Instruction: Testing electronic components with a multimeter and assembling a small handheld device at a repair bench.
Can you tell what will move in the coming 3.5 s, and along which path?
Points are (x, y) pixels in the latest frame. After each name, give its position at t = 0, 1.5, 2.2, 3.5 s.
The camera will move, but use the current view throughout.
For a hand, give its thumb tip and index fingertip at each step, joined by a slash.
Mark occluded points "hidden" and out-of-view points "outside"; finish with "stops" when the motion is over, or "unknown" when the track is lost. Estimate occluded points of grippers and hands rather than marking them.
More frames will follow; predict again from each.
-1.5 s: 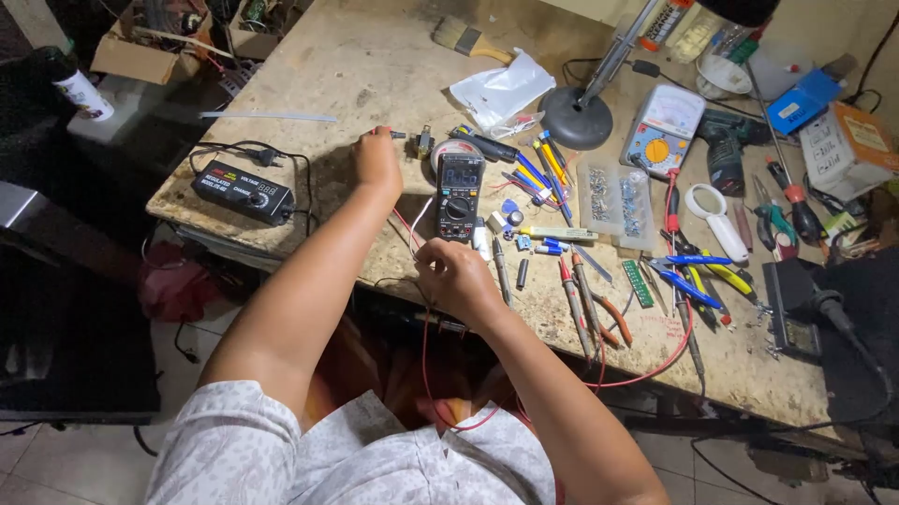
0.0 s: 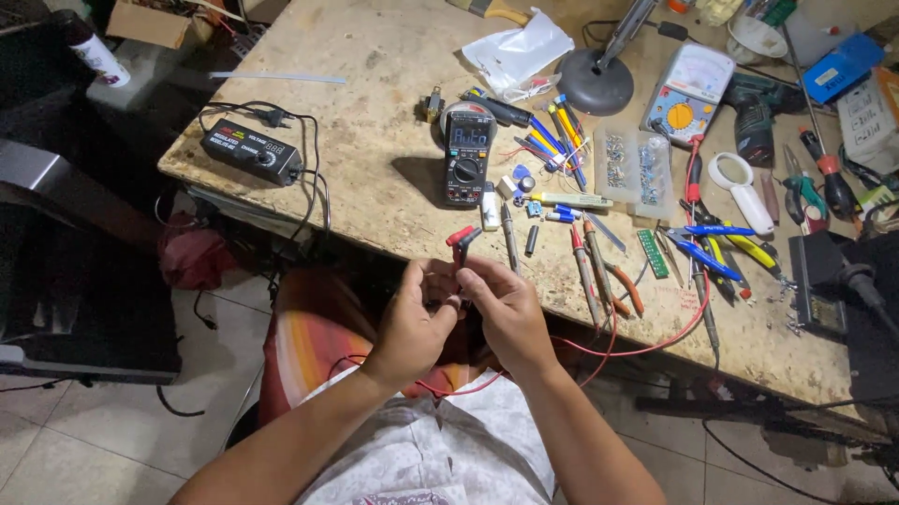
black digital multimeter: (468, 157) (457, 140) (441, 135) (431, 133)
red test probe with lead: (586, 278) (580, 267) (568, 254) (567, 249)
black test probe with lead: (597, 267) (587, 251) stops
left hand: (451, 299)/(451, 270) (446, 127)/(463, 131) (418, 147)/(418, 119) (409, 159)/(403, 124)
right hand: (465, 276)/(454, 256) (492, 210)/(495, 208) (469, 203)/(465, 206) (459, 205)/(466, 198)

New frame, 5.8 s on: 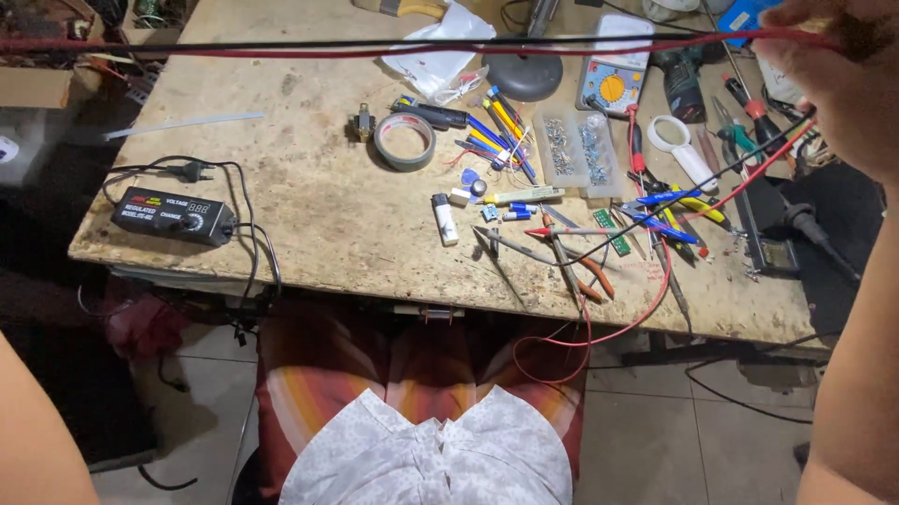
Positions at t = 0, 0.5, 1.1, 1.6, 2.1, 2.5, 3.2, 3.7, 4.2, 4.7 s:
black digital multimeter: hidden hidden (241, 147) (326, 162) stops
red test probe with lead: (523, 250) (832, 200) (593, 293) (504, 254) (586, 265) (543, 217) (540, 223) (504, 224) (560, 233) (520, 236)
black test probe with lead: (492, 255) (532, 269) (591, 289) (507, 237) (584, 272) (548, 217) (546, 221) (506, 218) (564, 226) (526, 233)
small blue and white battery: (515, 216) (515, 216) (515, 216) (515, 216) (515, 216) (515, 216) (515, 216) (515, 216) (474, 215) (442, 200)
small blue and white battery: (524, 208) (524, 208) (524, 208) (524, 208) (524, 208) (524, 208) (524, 208) (524, 208) (476, 207) (447, 193)
white lighter: (444, 219) (444, 219) (444, 219) (444, 219) (444, 219) (442, 210) (450, 169) (460, 178) stops
small blue circuit module: (490, 213) (490, 213) (490, 213) (490, 213) (490, 213) (491, 214) (483, 196) (478, 184) stops
small white block: (459, 196) (459, 196) (459, 196) (459, 196) (459, 196) (460, 200) (466, 181) (470, 168) stops
right hand: (775, 55)/(771, 20) (858, 58)/(861, 50) (568, 275)/(568, 257) (499, 261)/(490, 245) (580, 234)/(573, 226) (537, 219)/(540, 208) (540, 232)/(539, 221) (498, 220)/(490, 210) (598, 215)/(545, 202) (511, 228)/(515, 210)

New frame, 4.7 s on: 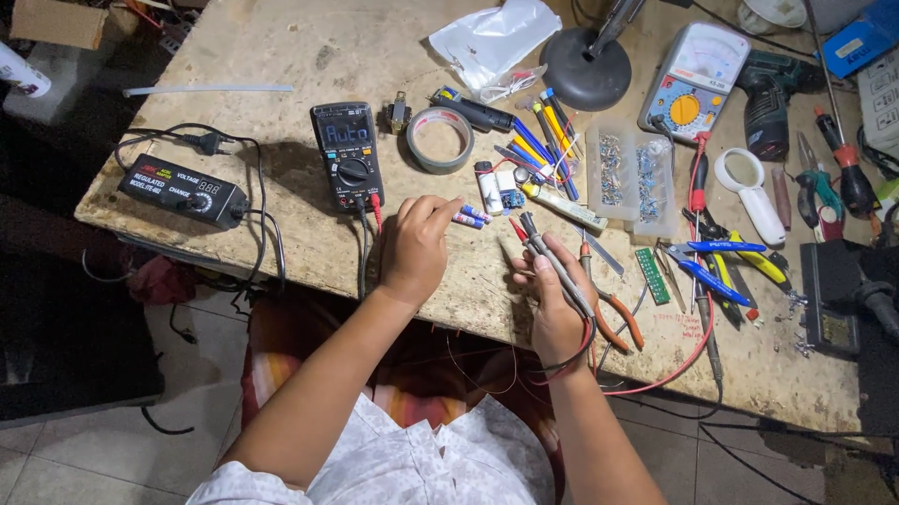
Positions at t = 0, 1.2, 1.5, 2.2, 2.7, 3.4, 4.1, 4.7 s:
red test probe with lead: (548, 264) (534, 272) (525, 276) (550, 270) stops
black test probe with lead: (555, 262) (529, 279) (520, 284) (394, 244) (411, 242) stops
small blue and white battery: (468, 220) (470, 243) stops
left hand: (448, 218)/(462, 207) (474, 249)/(488, 223) (479, 252)/(490, 224) (434, 248)/(438, 233) (441, 248)/(442, 239) stops
right hand: (540, 258)/(547, 237) (513, 272)/(521, 250) (501, 277)/(510, 256) (526, 260)/(527, 247) (528, 260)/(528, 255) stops

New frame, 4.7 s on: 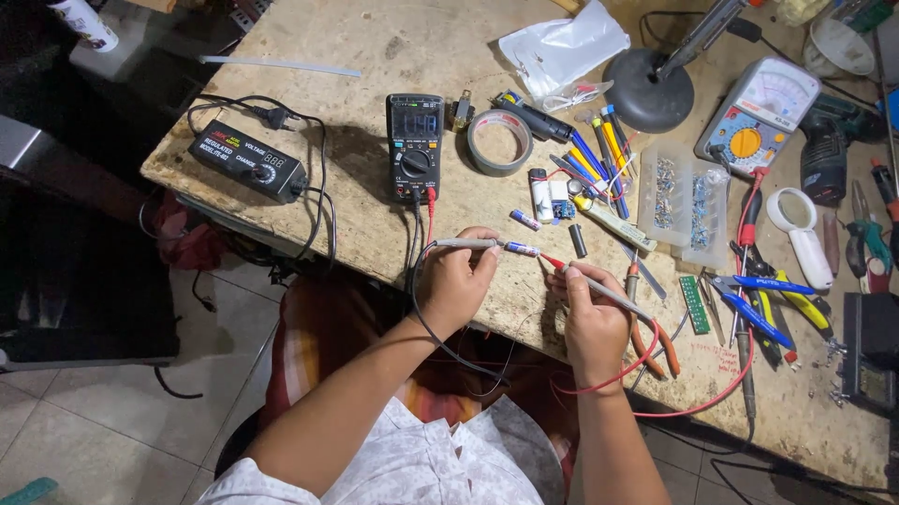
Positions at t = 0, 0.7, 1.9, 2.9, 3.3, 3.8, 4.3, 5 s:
red test probe with lead: (597, 286) (595, 285) (600, 272) (595, 263) (594, 262) (593, 262) (593, 261) (582, 295)
black test probe with lead: (466, 244) (467, 244) (465, 218) (465, 206) (466, 206) (467, 206) (469, 207) (515, 277)
left hand: (491, 251)/(493, 241) (491, 251)/(494, 240) (491, 224)/(493, 214) (496, 215)/(498, 206) (494, 214)/(497, 206) (499, 215)/(499, 207) (499, 215)/(499, 206) (532, 243)/(537, 228)
right hand: (572, 273)/(571, 268) (574, 274)/(572, 268) (577, 255)/(575, 249) (570, 243)/(570, 238) (571, 244)/(571, 238) (570, 244)/(570, 239) (569, 244)/(567, 239) (567, 272)/(569, 249)

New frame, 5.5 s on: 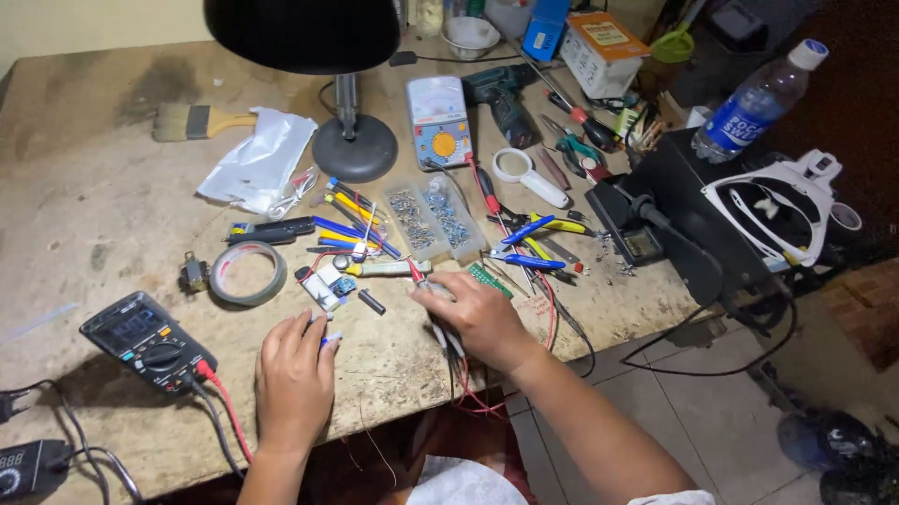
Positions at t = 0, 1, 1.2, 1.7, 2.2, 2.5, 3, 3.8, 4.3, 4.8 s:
red test probe with lead: (433, 292) (442, 319) stops
black test probe with lead: (438, 331) (420, 332) (420, 332) (420, 332) (420, 332) (420, 332) (420, 332) (420, 332) hidden hidden
small blue and white battery: (330, 339) (325, 343) (323, 339) (324, 344) (316, 341) (311, 342) (306, 342) (292, 332) stops
small blue and white battery: hidden hidden (326, 329) (326, 339) (318, 336) (312, 337) (307, 337) (287, 330) (281, 336) (290, 332)
left hand: (334, 345)/(322, 317) (327, 342)/(326, 330) (330, 339)/(326, 332) (329, 348)/(323, 354) (319, 349)/(318, 333) (309, 350)/(310, 334) (308, 345)/(309, 330) (290, 343)/(282, 319) (294, 340)/(281, 332) (288, 341)/(280, 331)
right hand: (441, 326)/(414, 295) (484, 335)/(501, 329) (486, 332)/(504, 330) (488, 329)/(502, 325) (490, 335)/(504, 336) (490, 337)/(504, 338) (598, 339)/(662, 361) (303, 425)/(286, 392) (296, 334)/(288, 322) (303, 333)/(295, 319)

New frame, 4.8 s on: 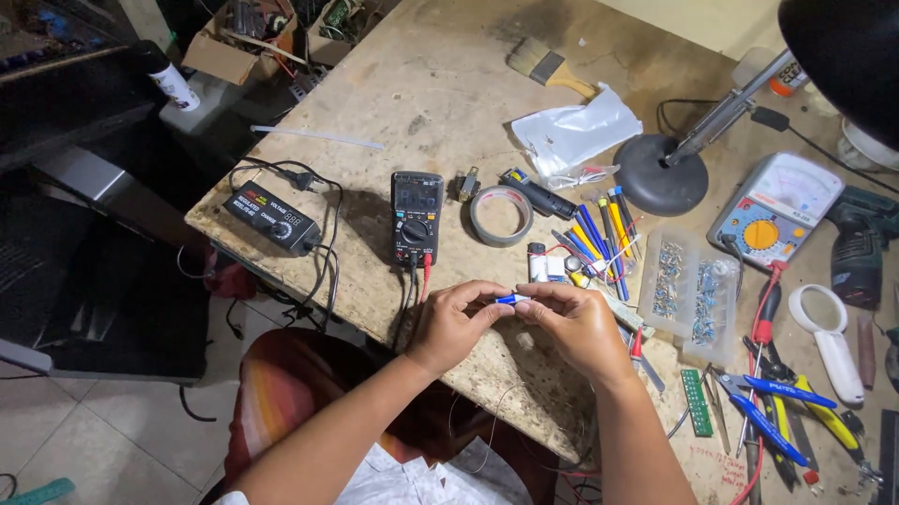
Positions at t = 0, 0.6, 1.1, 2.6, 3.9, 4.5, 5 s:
black digital multimeter: (416, 217) (416, 217) (416, 217) (412, 246) (459, 299) (457, 306) (465, 314)
small blue and white battery: (511, 300) (512, 301) (517, 307) (531, 295) hidden hidden hidden
small blue and white battery: (514, 296) (512, 297) (518, 302) (533, 290) hidden hidden hidden
left hand: (509, 302)/(509, 290) (508, 301)/(506, 294) (501, 302)/(501, 294) (441, 284)/(415, 222) (494, 338)/(466, 271) (475, 315)/(456, 262) (485, 307)/(485, 262)
right hand: (521, 305)/(520, 287) (518, 307)/(519, 289) (519, 309)/(519, 294) (534, 297)/(534, 281) (523, 313)/(519, 292) (520, 318)/(513, 307) (518, 320)/(521, 301)

